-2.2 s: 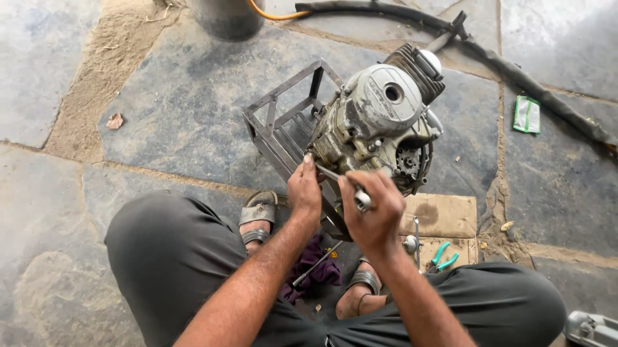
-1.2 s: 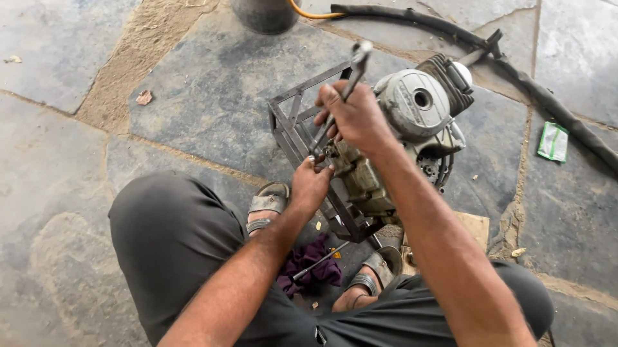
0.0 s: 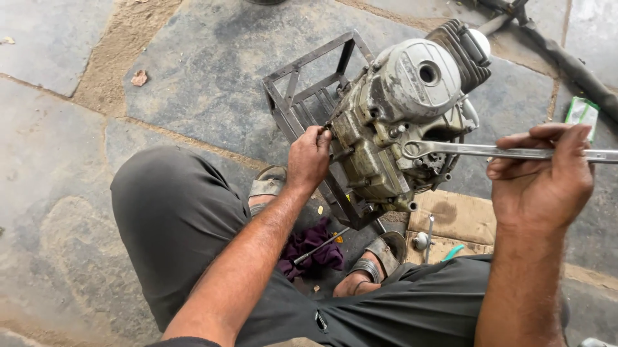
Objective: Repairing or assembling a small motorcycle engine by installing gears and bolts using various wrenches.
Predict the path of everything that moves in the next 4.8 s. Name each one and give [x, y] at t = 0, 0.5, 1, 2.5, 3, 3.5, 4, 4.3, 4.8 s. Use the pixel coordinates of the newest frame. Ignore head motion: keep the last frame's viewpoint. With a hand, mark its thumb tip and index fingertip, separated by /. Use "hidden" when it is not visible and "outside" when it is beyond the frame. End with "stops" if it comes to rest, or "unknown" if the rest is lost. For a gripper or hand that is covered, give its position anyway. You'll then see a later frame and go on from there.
long silver double-ended ring wrench: [512, 153] [496, 149] [495, 126] [442, 108] stops
left hand: [328, 131]/[323, 137] [324, 129]/[325, 146] [330, 133]/[326, 136] [328, 125]/[325, 139] [328, 126]/[323, 131] [326, 126]/[326, 139] [325, 125]/[333, 145] [329, 126]/[330, 137] [327, 130]/[329, 140]
right hand: [591, 135]/[540, 146] [546, 129]/[501, 144] [524, 135]/[489, 129] [415, 118]/[418, 108] stops

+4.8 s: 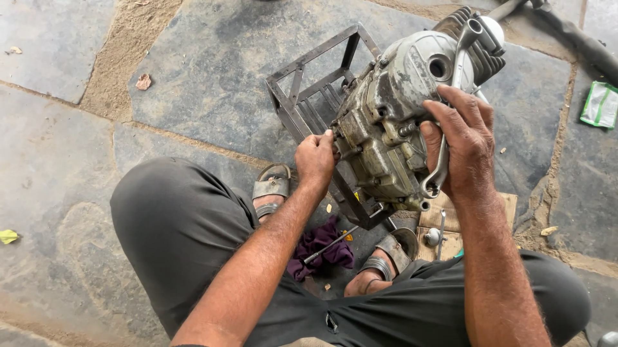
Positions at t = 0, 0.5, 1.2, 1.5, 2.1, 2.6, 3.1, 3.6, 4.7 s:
long silver double-ended ring wrench: [451, 108] [447, 112] [585, 157] [568, 173] [539, 153] [478, 178] [465, 178] [455, 185] [456, 180]
short metal plug bolt: [333, 138] [328, 133] [344, 107] [361, 106] [395, 133] [421, 165] [420, 172] [414, 164] [417, 168]
left hand: [329, 132]/[331, 142] [319, 128]/[330, 141] [334, 111]/[339, 113] [358, 113]/[351, 100] [393, 153]/[383, 129] [414, 179]/[413, 158] [415, 182]/[414, 165] [405, 164]/[407, 159] [407, 158]/[402, 172]
right hand: [423, 120]/[427, 105] [421, 122]/[424, 107] outside outside/[606, 132] [527, 130]/[502, 143] [449, 163]/[433, 159] [436, 167]/[428, 171] [428, 184]/[427, 164] [421, 182]/[430, 172]

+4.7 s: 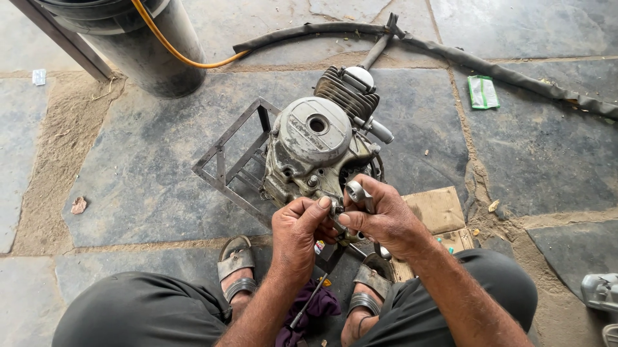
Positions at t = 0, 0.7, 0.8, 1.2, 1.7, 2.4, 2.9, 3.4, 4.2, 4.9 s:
long silver double-ended ring wrench: [368, 208] [376, 224] [377, 227] [394, 206] [383, 208] [376, 213] [378, 211] [375, 218] stops
short metal plug bolt: [335, 206] [334, 205] [333, 205] [336, 201] [342, 202] [340, 202] [344, 205] [343, 207] [341, 207] [306, 201]
left hand: [324, 201]/[326, 213] [323, 200]/[324, 212] [321, 199]/[323, 210] [325, 204]/[329, 197] [335, 212]/[332, 198] [339, 214]/[332, 204] [343, 218]/[335, 207] [342, 220]/[333, 207] [341, 221]/[332, 209] [302, 206]/[300, 195]
right hand: [340, 218]/[347, 207] [355, 229]/[345, 222] [351, 236]/[344, 227] [362, 201]/[358, 194] [355, 205]/[346, 194] [353, 201]/[343, 194] [357, 203]/[345, 196] [353, 206]/[345, 196] [354, 209]/[342, 200] [354, 200]/[344, 195]

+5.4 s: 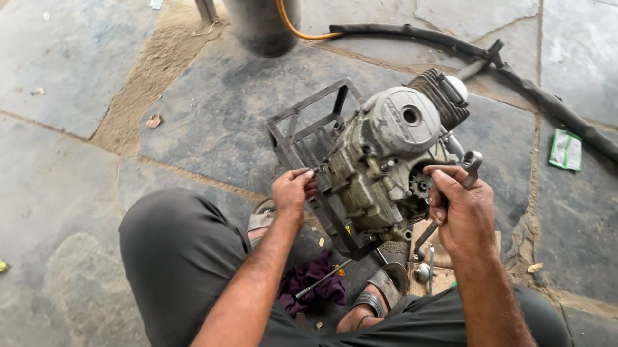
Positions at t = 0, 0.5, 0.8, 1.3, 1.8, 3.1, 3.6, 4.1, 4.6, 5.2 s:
long silver double-ended ring wrench: [447, 205] [429, 202] [428, 202] [428, 199] stops
short metal plug bolt: [315, 173] [323, 170] [323, 170] [319, 170] [328, 170] [327, 170] [328, 169] [328, 168] [327, 168] [324, 170]
left hand: [307, 171]/[308, 170] [320, 172]/[322, 172] [318, 170]/[321, 170] [313, 172]/[317, 171] [326, 187]/[329, 168] [323, 170]/[325, 170] [322, 170]/[324, 172] [324, 168]/[324, 167] [328, 174]/[323, 164] [325, 176]/[325, 164]
right hand: [437, 175]/[430, 172] [417, 170]/[413, 170] [415, 168]/[413, 169] stops

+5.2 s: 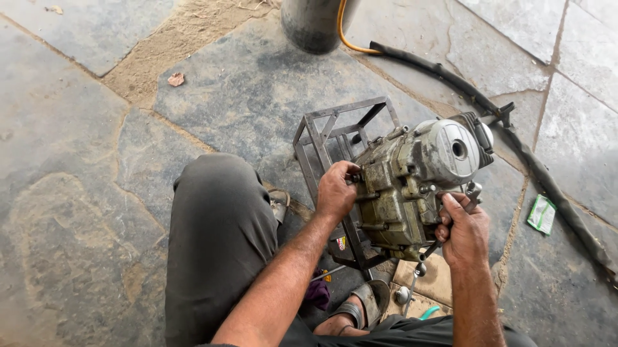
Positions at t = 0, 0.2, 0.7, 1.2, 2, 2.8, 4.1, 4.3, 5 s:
long silver double-ended ring wrench: [450, 229] [450, 228] [449, 230] [447, 231] [447, 232] [448, 230] [470, 239] [443, 238] [383, 171]
left hand: [353, 182]/[358, 170] [356, 181]/[351, 165] [359, 184]/[358, 172] [356, 174]/[353, 182] [357, 183]/[354, 178] [352, 172]/[349, 179] [358, 177]/[355, 177] [352, 175]/[350, 178] [346, 176]/[350, 177]
right hand: [448, 198]/[446, 198] [449, 197]/[447, 196] [446, 199]/[444, 198] [443, 200]/[440, 200] [443, 201]/[439, 200] [442, 201]/[437, 201] [547, 228]/[474, 211] [492, 227]/[434, 218] [390, 148]/[384, 141]

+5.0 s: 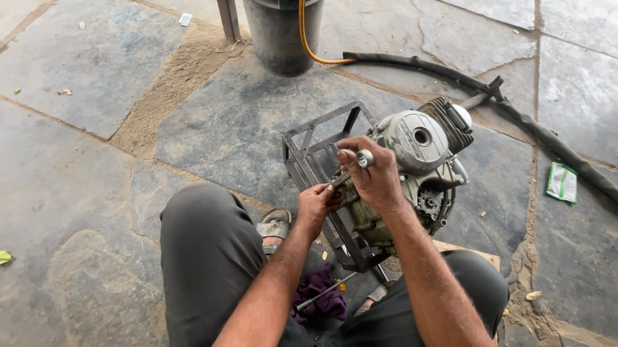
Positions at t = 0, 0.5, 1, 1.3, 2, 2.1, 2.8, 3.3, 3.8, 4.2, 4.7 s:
long silver double-ended ring wrench: [346, 175] [315, 161] [333, 176] [343, 178] [349, 234] [348, 239] [333, 234] [361, 224] [359, 202] [361, 200] [360, 215]
left hand: [332, 186]/[337, 186] [335, 187]/[334, 191] [331, 184]/[335, 185] [333, 183]/[336, 183] [332, 185]/[333, 178] [332, 186]/[331, 177] [319, 194]/[313, 185] [326, 194]/[328, 197] [330, 197]/[334, 196] [332, 199]/[334, 196] [342, 199]/[344, 197]
right hand: [342, 154]/[342, 148] [301, 154]/[306, 145] [321, 171]/[322, 172] [333, 178]/[335, 178] [357, 283]/[368, 274] [356, 291]/[368, 279] [340, 274]/[339, 269] [372, 251]/[370, 238] [359, 203]/[368, 186] [369, 202]/[373, 183] [347, 235]/[355, 223]

